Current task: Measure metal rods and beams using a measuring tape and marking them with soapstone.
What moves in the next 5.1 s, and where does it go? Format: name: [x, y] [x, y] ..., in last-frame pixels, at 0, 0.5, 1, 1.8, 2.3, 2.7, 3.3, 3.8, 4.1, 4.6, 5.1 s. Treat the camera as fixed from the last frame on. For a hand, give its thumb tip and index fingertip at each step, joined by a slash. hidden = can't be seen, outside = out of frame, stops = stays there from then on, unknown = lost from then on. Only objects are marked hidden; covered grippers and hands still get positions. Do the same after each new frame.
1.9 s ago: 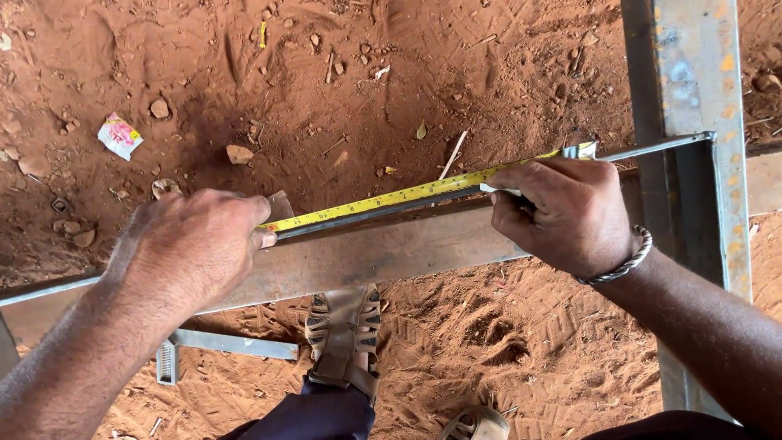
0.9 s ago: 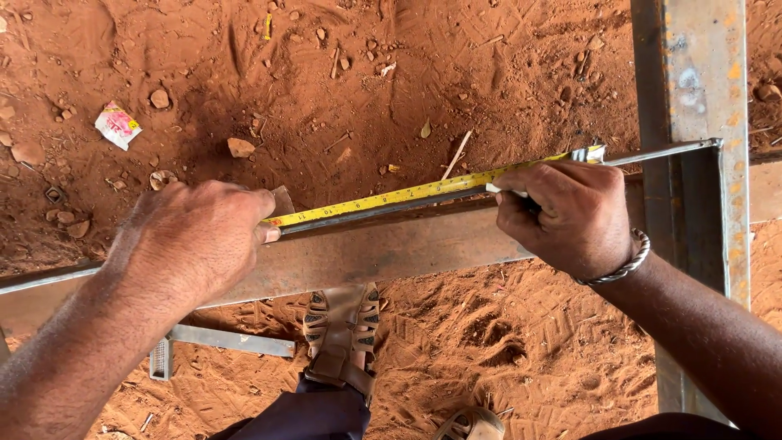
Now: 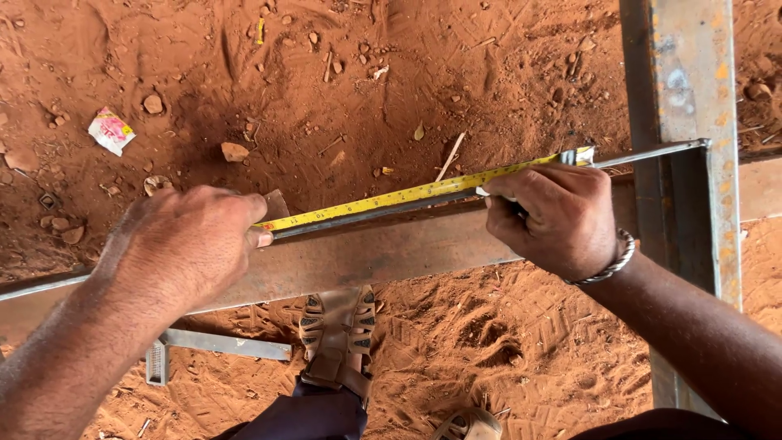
yellow measuring tape with blue case: [385, 200] [350, 203] [306, 219] [271, 223] [341, 208] [344, 208] [348, 207] [354, 204] [355, 207] [336, 207] [335, 207]
white soapstone stick: [487, 192] [560, 144] [489, 163] [489, 152] [481, 153] [480, 154] [478, 158] [478, 160] [462, 173] [390, 206] [386, 208]
left hand: [265, 246]/[249, 231] [219, 253]/[205, 246] [177, 271]/[160, 243] [140, 289]/[138, 224] [252, 247]/[249, 220] [266, 243]/[235, 232] [268, 249]/[256, 232] [266, 246]/[242, 229] [258, 236]/[234, 228] [251, 225]/[237, 223] [259, 232]/[248, 216]
right hand: [494, 192]/[499, 190] [568, 130]/[568, 128] [488, 169]/[485, 162] [492, 154]/[493, 150] [480, 161]/[480, 153] [480, 162]/[481, 155] [477, 164]/[478, 159] [488, 151]/[484, 152] [465, 164]/[466, 165] [403, 191]/[398, 203] [391, 199]/[387, 201]

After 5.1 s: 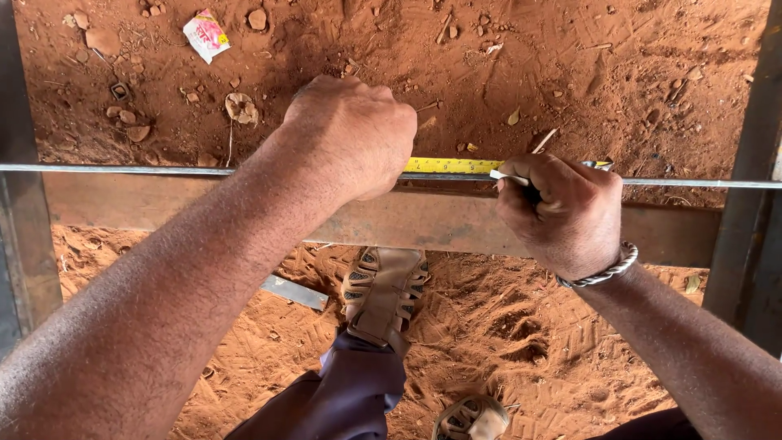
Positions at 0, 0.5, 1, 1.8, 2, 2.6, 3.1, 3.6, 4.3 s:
yellow measuring tape with blue case: [452, 165] [453, 164] [455, 165] [458, 165] [408, 164] [370, 161] [370, 162] [376, 166] [349, 166]
white soapstone stick: [507, 177] [508, 181] [508, 175] [540, 159] [517, 148] [485, 139] [485, 141] [485, 146] [392, 176]
left hand: [371, 171]/[360, 153] [376, 164]/[361, 149] [381, 158]/[376, 143] [351, 170]/[333, 169] [289, 184]/[270, 178] [267, 182]/[261, 157] [270, 181]/[261, 160] [261, 171]/[236, 164] [270, 150]/[263, 139]
right hand: [514, 170]/[511, 170] [519, 172]/[513, 174] [514, 171]/[511, 168] [540, 156]/[541, 161] [530, 130]/[531, 136] [486, 150]/[486, 134] [485, 151]/[484, 136] [488, 144]/[492, 137] [399, 169]/[393, 168]

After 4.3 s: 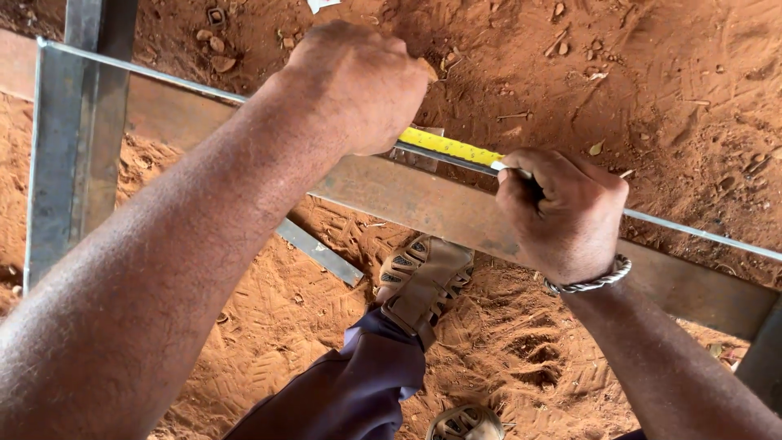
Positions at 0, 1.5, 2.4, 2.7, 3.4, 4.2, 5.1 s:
yellow measuring tape with blue case: [450, 147] [449, 147] [448, 140] [487, 145] [134, 47] [482, 280] [330, 94]
white soapstone stick: [503, 167] [488, 177] [492, 165] [513, 213] [600, 263] [765, 388] [535, 130]
left hand: [379, 109]/[374, 97] [374, 123]/[358, 107] [369, 124]/[356, 101] [366, 123]/[345, 114] [124, 153]/[130, 153] [415, 272]/[416, 269] [206, 85]/[224, 55]
right hand: [512, 162]/[508, 159] [497, 165]/[496, 165] [505, 152]/[497, 164] [533, 208]/[530, 210] [611, 273]/[592, 263] [722, 399]/[743, 369] [494, 146]/[492, 130]

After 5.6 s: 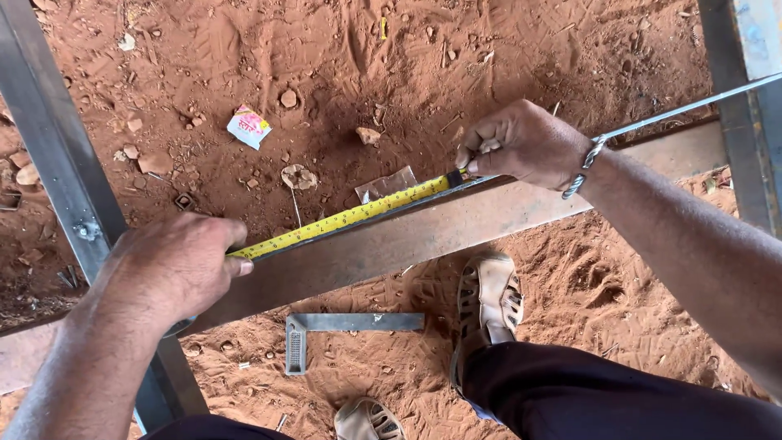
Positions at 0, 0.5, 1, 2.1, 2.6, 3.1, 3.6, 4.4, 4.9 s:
yellow measuring tape with blue case: [338, 220] [337, 220] [331, 224] [329, 225] [332, 223] [314, 226] [305, 229] stops
white soapstone stick: [489, 145] [488, 147] [488, 149] [490, 148] [489, 152] [432, 190] [408, 207] [395, 210] [396, 210]
left hand: [253, 274]/[235, 256] [253, 271]/[247, 251] [254, 274]/[243, 261] [255, 271]/[238, 264] [253, 268]/[252, 246] stops
right hand: [469, 174]/[464, 165] [468, 173]/[464, 166] [468, 175]/[464, 167] [470, 173]/[465, 164] [472, 170]/[468, 166] [441, 185]/[445, 172] [418, 200]/[414, 196] [403, 205]/[400, 203] [403, 206]/[400, 203]

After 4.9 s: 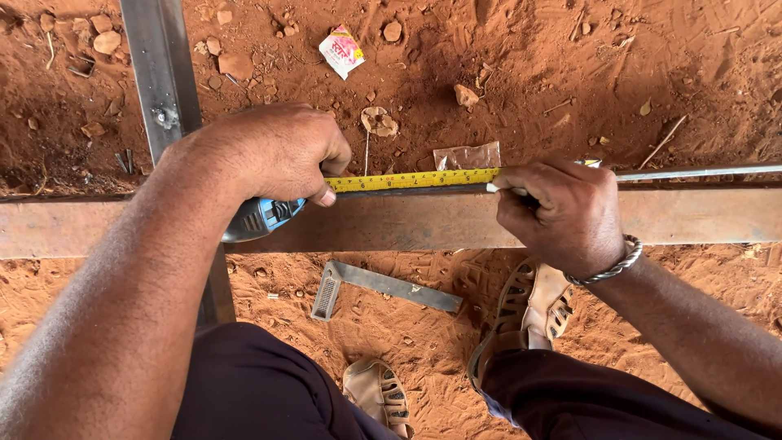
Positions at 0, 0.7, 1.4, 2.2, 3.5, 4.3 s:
yellow measuring tape with blue case: [391, 181] [394, 183] [415, 180] [299, 193] [285, 191] [294, 189]
white soapstone stick: [497, 188] [494, 202] [580, 157] [481, 157] stops
left hand: [333, 207]/[336, 184] [336, 208]/[335, 188] [333, 208]/[330, 187] [189, 219]/[180, 206] [169, 211]/[149, 211] [176, 213]/[161, 215]
right hand: [506, 185]/[505, 181] [507, 191]/[505, 193] [581, 155]/[586, 153] [482, 161]/[479, 154] [479, 166]/[480, 155] [484, 160]/[489, 151]

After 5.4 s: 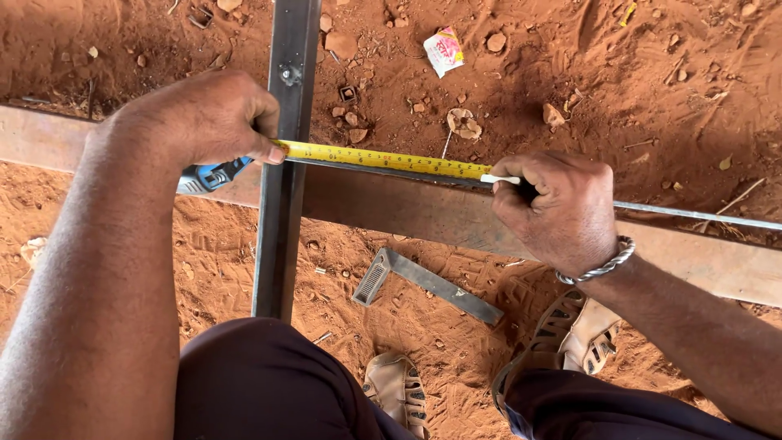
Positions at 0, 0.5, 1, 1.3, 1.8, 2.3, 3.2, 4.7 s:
white soapstone stick: [500, 180] [500, 188] [497, 181] [498, 185] [497, 183] [524, 177] [503, 178] [539, 153]
right hand: [508, 178]/[501, 173] [507, 187]/[503, 179] [500, 184]/[498, 172] [503, 180]/[500, 177] [503, 184]/[499, 180] [538, 165]/[531, 169] [509, 172]/[506, 167] [544, 153]/[545, 152]

